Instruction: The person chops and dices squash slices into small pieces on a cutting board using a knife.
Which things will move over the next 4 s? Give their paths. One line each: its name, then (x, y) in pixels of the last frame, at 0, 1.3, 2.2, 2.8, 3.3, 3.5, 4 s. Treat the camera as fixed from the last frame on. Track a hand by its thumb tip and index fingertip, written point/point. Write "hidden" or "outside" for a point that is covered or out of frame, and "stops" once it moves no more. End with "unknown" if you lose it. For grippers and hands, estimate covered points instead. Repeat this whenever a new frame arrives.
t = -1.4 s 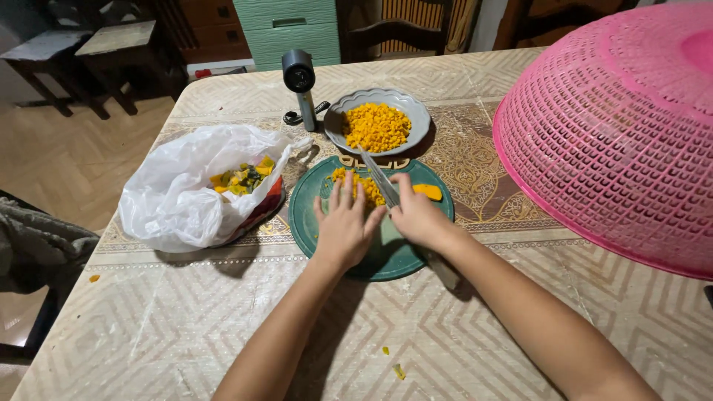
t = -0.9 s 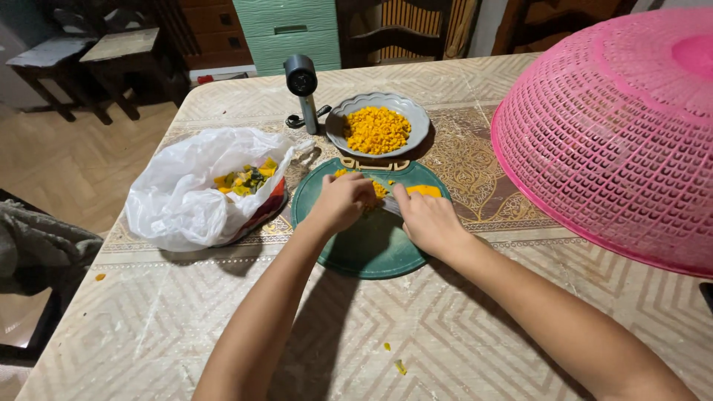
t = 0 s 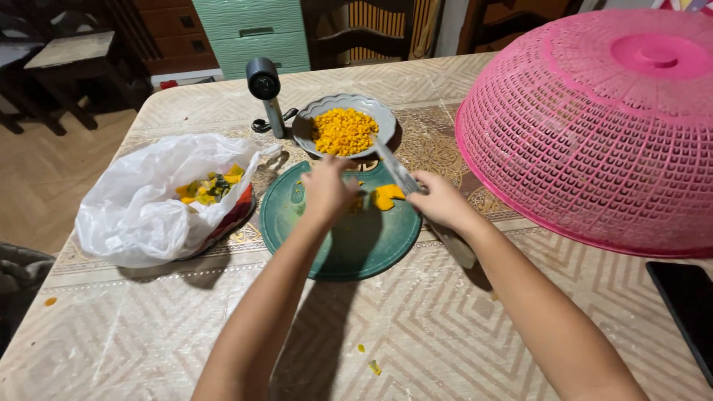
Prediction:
kitchen knife with wooden handle: (422, 203) (388, 211) (378, 232) (352, 233) (347, 224) (351, 228) (346, 225)
orange squash slice: (389, 194) (286, 209) (274, 208) stops
small squash piece: (383, 204) (383, 204) (299, 218) (281, 210) (269, 206) (265, 204) (261, 211)
left hand: (353, 180)/(354, 167) (298, 208)/(294, 194) (316, 220)/(316, 221) (314, 212)/(309, 218) (312, 215)/(309, 218) stops
right hand: (410, 199)/(405, 184) (372, 207)/(368, 197) (360, 221)/(359, 208) (349, 230)/(353, 224) (331, 215)/(338, 211) (336, 222)/(344, 218) (327, 217)/(334, 213)

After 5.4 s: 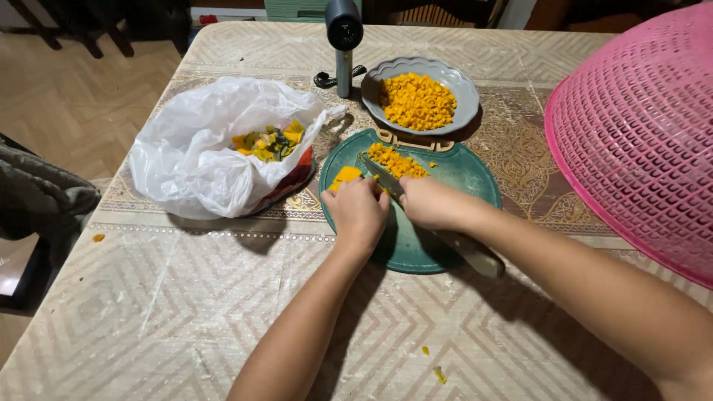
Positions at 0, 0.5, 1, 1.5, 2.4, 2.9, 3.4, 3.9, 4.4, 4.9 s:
kitchen knife with wooden handle: (424, 214) (427, 212) (427, 207) (423, 202) (450, 196) (439, 220) (441, 214) (437, 216) (445, 218) (441, 222)
orange squash slice: (346, 176) (346, 176) (346, 176) (346, 176) (346, 176) (360, 166) (386, 187) stops
left hand: (385, 194)/(378, 198) (385, 193)/(378, 196) (384, 193)/(377, 198) (383, 194)/(379, 198) (394, 173)/(396, 167) (358, 171)/(349, 163) (381, 186)/(377, 184) (391, 201)/(381, 193) (369, 182)/(370, 181) (392, 194)/(379, 193)
right hand: (402, 199)/(403, 195) (408, 200)/(408, 195) (402, 194)/(406, 197) (399, 189)/(403, 195) (437, 190)/(423, 172) (424, 206)/(413, 187) (426, 198)/(430, 195) (421, 201)/(428, 198) (426, 200)/(434, 198) (424, 207)/(431, 204)

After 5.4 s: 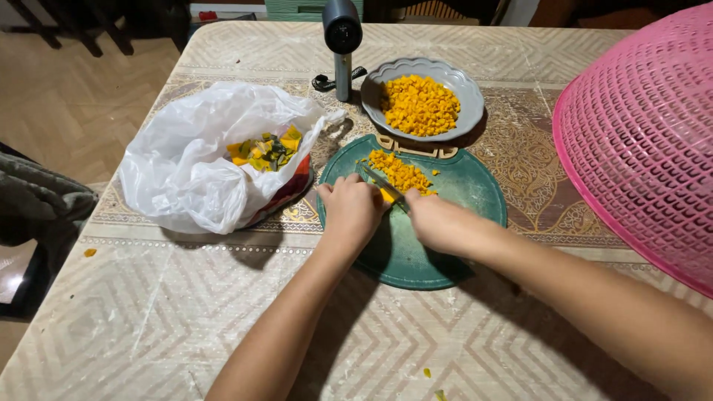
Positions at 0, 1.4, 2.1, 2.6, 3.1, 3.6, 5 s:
kitchen knife with wooden handle: (427, 223) (446, 233) (437, 229) (432, 234) (426, 216) (413, 217) (416, 226)
orange squash slice: (385, 196) (382, 202) (384, 208) (380, 205) (381, 210) (387, 210) (386, 214)
left hand: (388, 208)/(377, 204) (378, 204)/(374, 208) (374, 203)/(372, 208) stops
right hand: (418, 213)/(417, 207) (427, 222)/(394, 178) (413, 215)/(393, 174) (427, 226)/(392, 176) (406, 206)/(383, 166) (404, 207)/(377, 163) (412, 227)/(380, 177)

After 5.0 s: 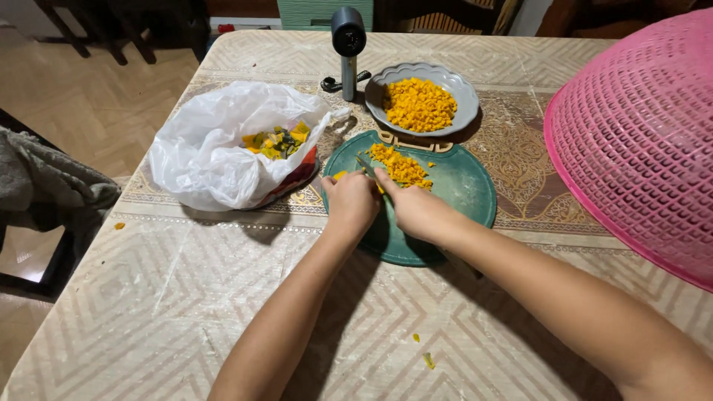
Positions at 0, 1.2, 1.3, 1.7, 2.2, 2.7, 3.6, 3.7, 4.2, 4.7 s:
kitchen knife with wooden handle: (412, 211) (423, 215) (423, 215) (416, 204) (413, 220) (428, 200) (450, 202) stops
orange squash slice: (380, 188) (378, 189) (378, 188) (379, 189) (379, 194) (371, 184) (391, 180) stops
left hand: (373, 193)/(375, 197) (377, 199)/(377, 204) (377, 198)/(377, 203) (373, 206)/(376, 209) (373, 209)/(379, 209) (371, 171)/(371, 167) (375, 166)/(380, 157) (373, 170)/(374, 165) (400, 188)/(385, 174) (394, 187)/(389, 179)
right hand: (408, 212)/(381, 165) (414, 205)/(381, 163) (415, 209)/(382, 166) (399, 194)/(380, 159) (400, 215)/(377, 169) (408, 187)/(400, 151) (431, 184)/(430, 153) stops

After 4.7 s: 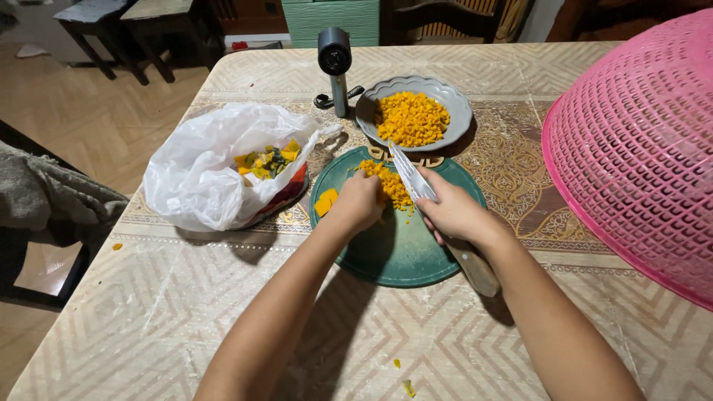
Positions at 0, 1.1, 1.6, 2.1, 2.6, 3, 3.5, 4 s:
kitchen knife with wooden handle: (440, 218) (426, 229) (429, 228) (429, 230) (430, 244) (416, 226) (411, 224) (421, 236)
left hand: (382, 202)/(377, 195) (391, 222)/(379, 198) (378, 213)/(374, 194) (380, 208)/(374, 200) (375, 203)/(372, 202) (372, 204)/(369, 204) (377, 204)/(367, 204) (369, 206)/(367, 204)
right hand: (417, 203)/(415, 168) (404, 216)/(399, 181) (406, 216)/(405, 180) (406, 215)/(404, 184) (412, 230)/(419, 225) (393, 209)/(402, 205) (395, 212)/(401, 210) (401, 222)/(411, 219)

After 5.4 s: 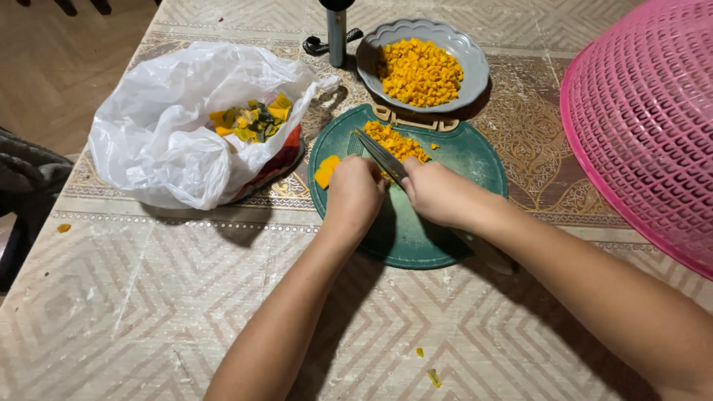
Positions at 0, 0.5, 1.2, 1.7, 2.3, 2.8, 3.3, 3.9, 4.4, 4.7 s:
kitchen knife with wooden handle: (428, 200) (431, 205) (437, 214) (419, 201) (427, 215) (438, 212) (438, 214) (446, 215) (449, 224) (431, 208)
right hand: (400, 179)/(409, 177) (420, 195)/(419, 190) (416, 199)/(420, 194) (396, 186)/(404, 181) (411, 202)/(406, 194) (417, 193)/(425, 191) (417, 195)/(425, 191) (427, 193)/(436, 190) (438, 205)/(437, 196) (416, 194)/(412, 186)

